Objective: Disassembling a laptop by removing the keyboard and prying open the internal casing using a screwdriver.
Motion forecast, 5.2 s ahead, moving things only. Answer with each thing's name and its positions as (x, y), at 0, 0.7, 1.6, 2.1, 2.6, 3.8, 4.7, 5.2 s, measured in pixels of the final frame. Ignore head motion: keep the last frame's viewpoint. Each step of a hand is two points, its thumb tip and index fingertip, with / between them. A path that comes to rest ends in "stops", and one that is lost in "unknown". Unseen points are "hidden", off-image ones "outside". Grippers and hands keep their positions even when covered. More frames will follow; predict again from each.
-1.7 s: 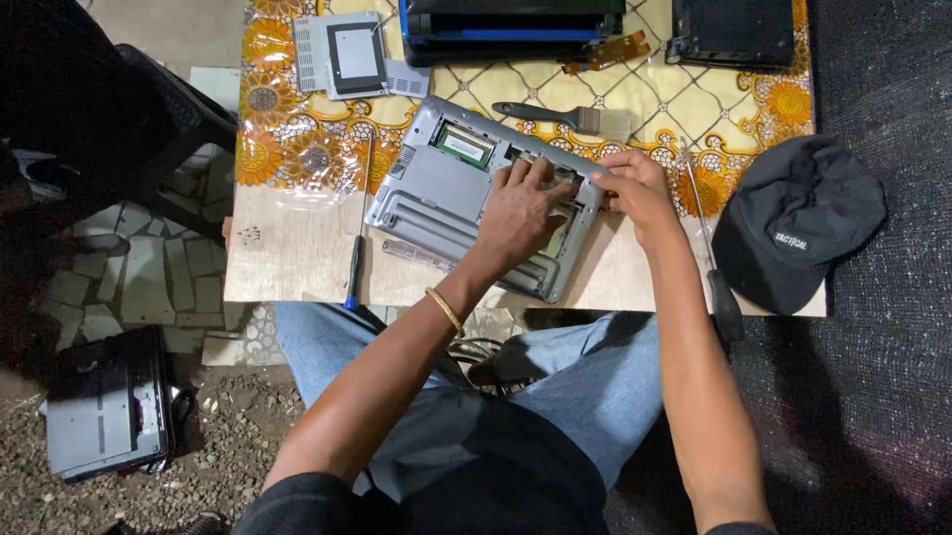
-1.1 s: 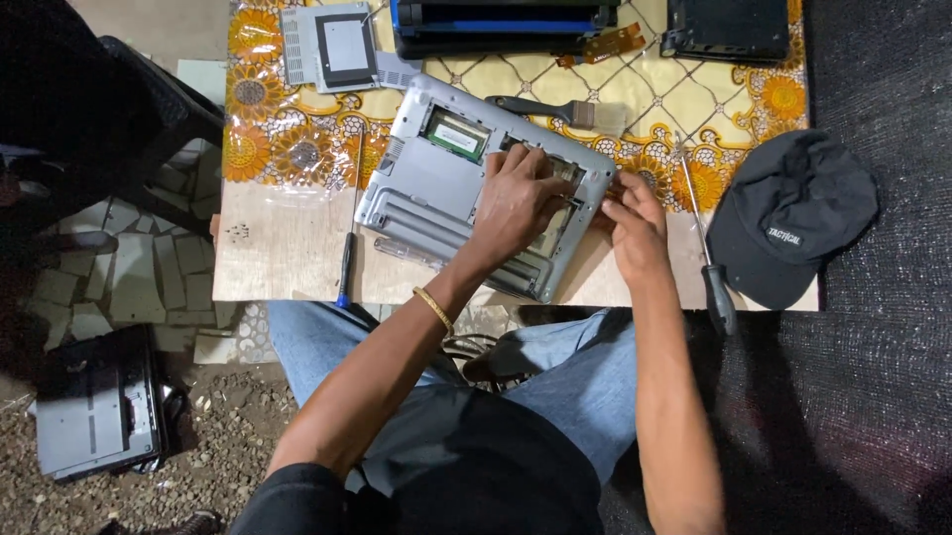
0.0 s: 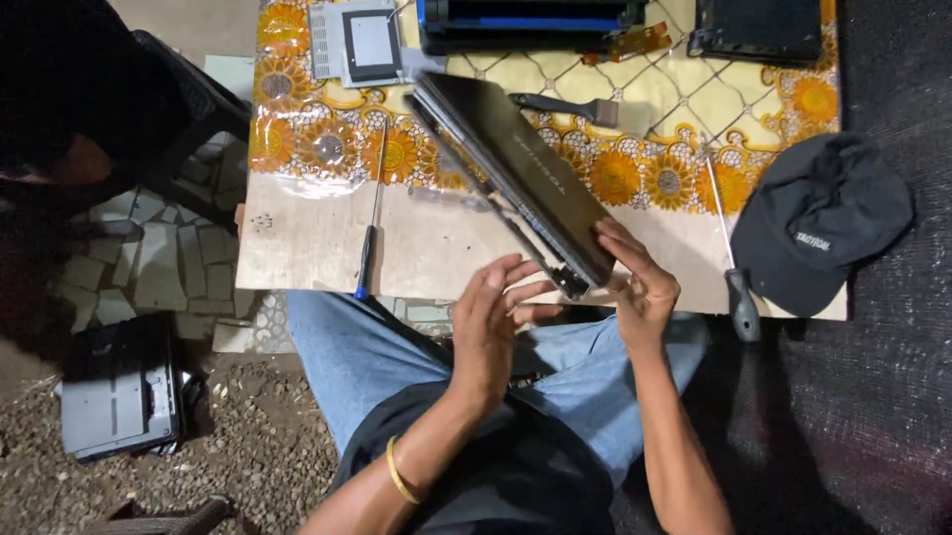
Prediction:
brown and silver Toshiba laptop: (510, 181) (515, 200) (526, 164) (541, 137) (546, 133) (548, 144) (504, 159) (519, 154)
left hand: (498, 275)/(520, 255) (520, 297)/(517, 306) (494, 272)/(516, 235) (544, 225)/(561, 192) (551, 217)/(568, 192) (514, 190)/(498, 181) (468, 266)/(449, 273) (486, 279)/(452, 252)
right hand: (601, 284)/(599, 243) (580, 318)/(599, 298) (562, 264)/(570, 208) (628, 209)/(628, 157) (633, 199)/(628, 159) (676, 156)/(671, 141) outside/(662, 51) (626, 74)/(672, 75)

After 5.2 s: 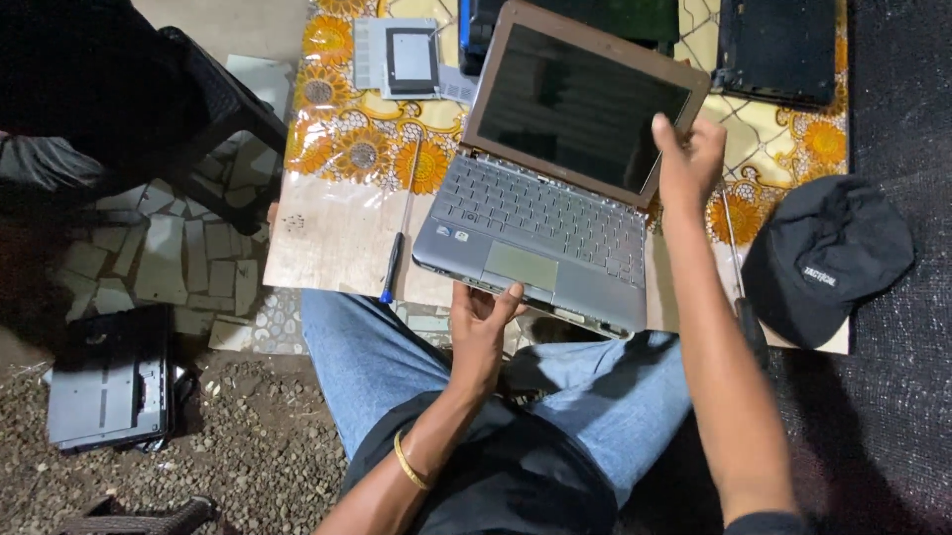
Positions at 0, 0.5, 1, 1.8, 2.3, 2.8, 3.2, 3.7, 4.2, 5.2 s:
brown and silver Toshiba laptop: (550, 181) (555, 190) (553, 187) (550, 201) (546, 201) (526, 195) (505, 165) (509, 139) (490, 173) (517, 176)
clear-handled tester screwdriver: hidden hidden hidden hidden hidden hidden hidden (515, 231) (678, 223) (647, 198)
left hand: (512, 298)/(478, 269) (506, 302)/(478, 269) (524, 288)/(501, 265) (517, 292)/(495, 266) (481, 315)/(467, 296) (446, 306)/(434, 281) (458, 262)/(442, 232) (478, 213)/(456, 197) (453, 279)/(432, 257) (426, 335)/(418, 288)
right hand: (656, 115)/(698, 119) (605, 326)/(611, 269) (628, 290)/(631, 255) (659, 252)/(644, 247) (599, 318)/(634, 273) (576, 328)/(627, 254) (560, 272)/(606, 240) (507, 252)/(523, 261) (681, 264)/(701, 256) (552, 290)/(570, 259)

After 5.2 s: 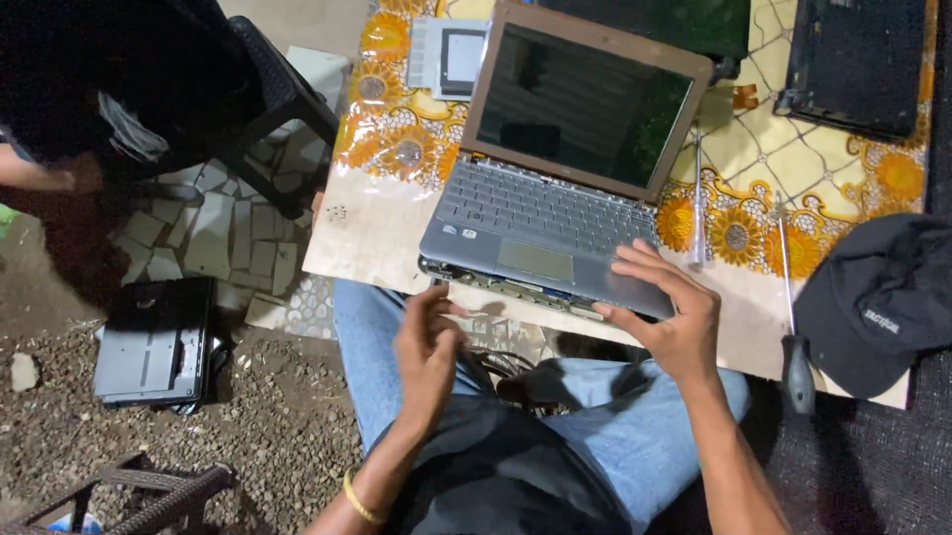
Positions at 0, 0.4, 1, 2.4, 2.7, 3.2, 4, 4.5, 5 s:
silver laptop keyboard: (547, 213) (547, 213) (547, 213) (547, 213) (547, 213) (547, 213) (550, 227) (564, 219) (615, 217)
silver keyboard grid frame: (547, 213) (547, 213) (547, 213) (547, 213) (547, 213) (547, 213) (550, 227) (564, 219) (615, 217)
thin screwdriver with black and blue handle: hidden hidden (363, 234) (327, 208) (365, 209) (403, 213) (421, 207) stops
left hand: (453, 335)/(449, 288) (436, 280)/(416, 277) (359, 278)/(353, 270) (266, 198)/(281, 218) (353, 241)/(341, 233) (408, 261)/(404, 246) (460, 274)/(447, 251) (459, 274)/(441, 245) (459, 275)/(434, 244)
right hand: (587, 302)/(608, 272) (598, 280)/(624, 262) (626, 275)/(642, 252) (558, 332)/(585, 292) (573, 315)/(599, 280) (587, 314)/(614, 277) (630, 248)/(647, 242) (644, 226)/(661, 227) (699, 260)/(710, 237)

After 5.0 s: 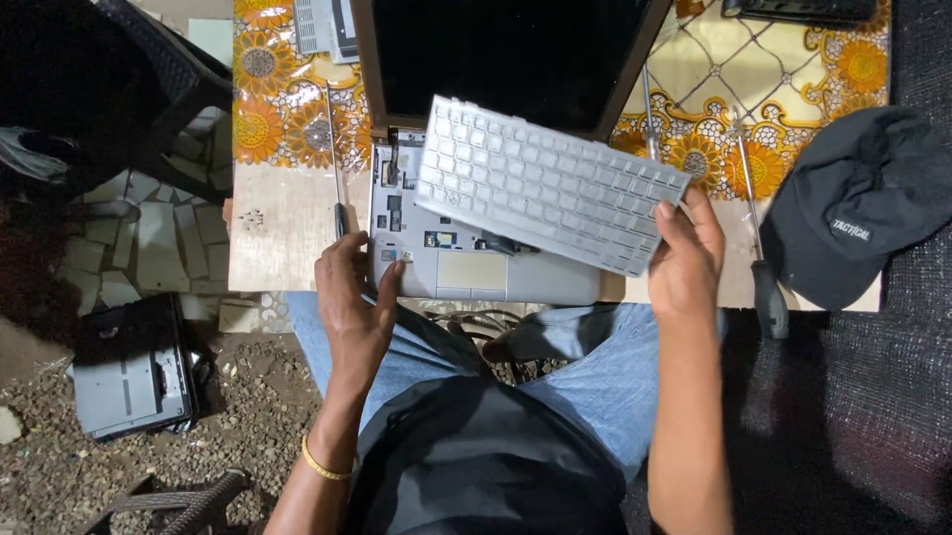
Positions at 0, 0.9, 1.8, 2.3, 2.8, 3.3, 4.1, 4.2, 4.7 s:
silver laptop keyboard: (547, 184) (496, 193) (484, 203) stops
silver keyboard grid frame: (547, 184) (496, 193) (484, 203) stops
left hand: (401, 265)/(366, 236) (406, 236)/(361, 196) (471, 202)/(456, 161) (562, 221)/(569, 187) (544, 198)/(541, 151) (393, 215)/(367, 182) (531, 218)/(511, 176) (531, 219)/(512, 174) (535, 249)/(534, 192)
right hand: (655, 207)/(664, 179) (606, 193)/(614, 168) (587, 206)/(610, 167) (590, 213)/(611, 177) (595, 191)/(608, 180) (582, 212)/(599, 192) (585, 203)/(599, 181) (564, 203)/(570, 175) (556, 221)/(557, 183)

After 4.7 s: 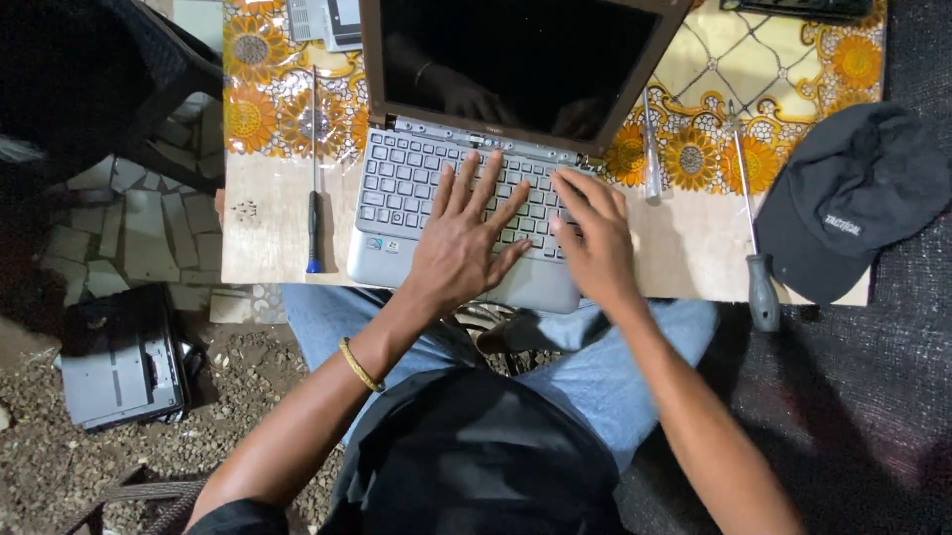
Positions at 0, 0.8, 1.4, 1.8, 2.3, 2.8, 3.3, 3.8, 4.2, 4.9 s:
silver keyboard grid frame: (474, 195) (477, 195) (476, 194) (471, 195) (480, 192) (483, 187) (486, 172) (554, 126) (524, 132) (522, 138)
left hand: (531, 243)/(529, 185) (403, 230)/(419, 185) (450, 242)/(451, 189) (486, 284)/(482, 236) (410, 255)/(395, 212) (374, 187)/(352, 149) (369, 153)/(359, 113) (401, 169)/(371, 130) (396, 187)/(379, 157) (460, 266)/(493, 256)
right hand: (551, 215)/(553, 177) (538, 261)/(553, 191) (542, 249)/(557, 198) (541, 250)/(556, 196) (581, 233)/(597, 207) (585, 230)/(605, 207) (597, 215)/(603, 195) (642, 198)/(629, 180) (630, 197)/(616, 191) (627, 199)/(613, 194)

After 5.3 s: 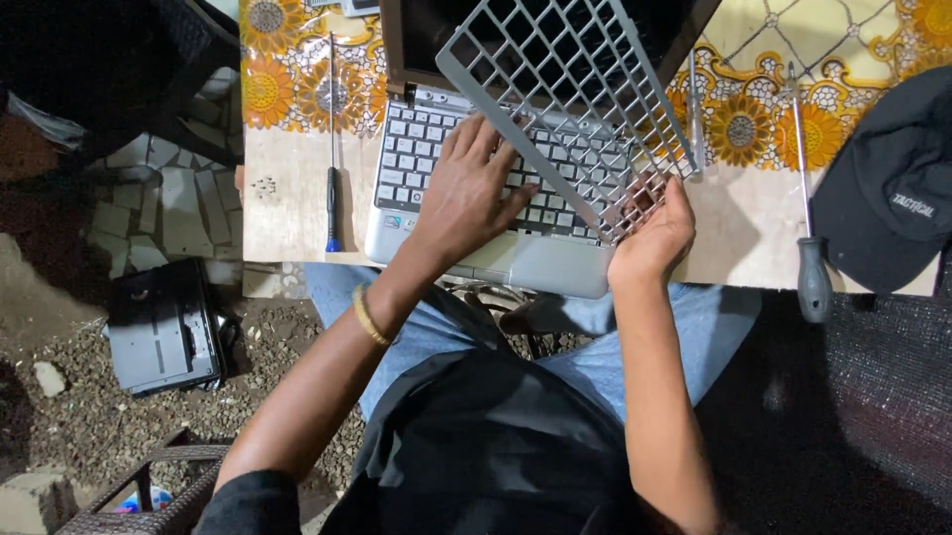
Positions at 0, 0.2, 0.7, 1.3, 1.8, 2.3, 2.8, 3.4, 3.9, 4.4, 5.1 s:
silver keyboard grid frame: (571, 101) (564, 99) (521, 146) (508, 172) stops
left hand: (531, 184)/(529, 127) (562, 197)/(533, 137) (520, 200)/(526, 139) (426, 193)/(402, 140) (425, 196)/(436, 174) (559, 259)/(575, 221) (571, 262)/(591, 226) (589, 261)/(608, 233) (574, 256)/(598, 242) (419, 199)/(408, 151) (424, 184)/(418, 151)
right hand: (679, 177)/(663, 170) (672, 185)/(664, 172) (661, 174)/(646, 185) (610, 170)/(612, 163) (611, 189)/(638, 171) (604, 242)/(628, 199) (611, 249)/(621, 228) (605, 256)/(616, 229) (608, 255)/(615, 233) (617, 185)/(630, 174) (629, 146)/(626, 161)

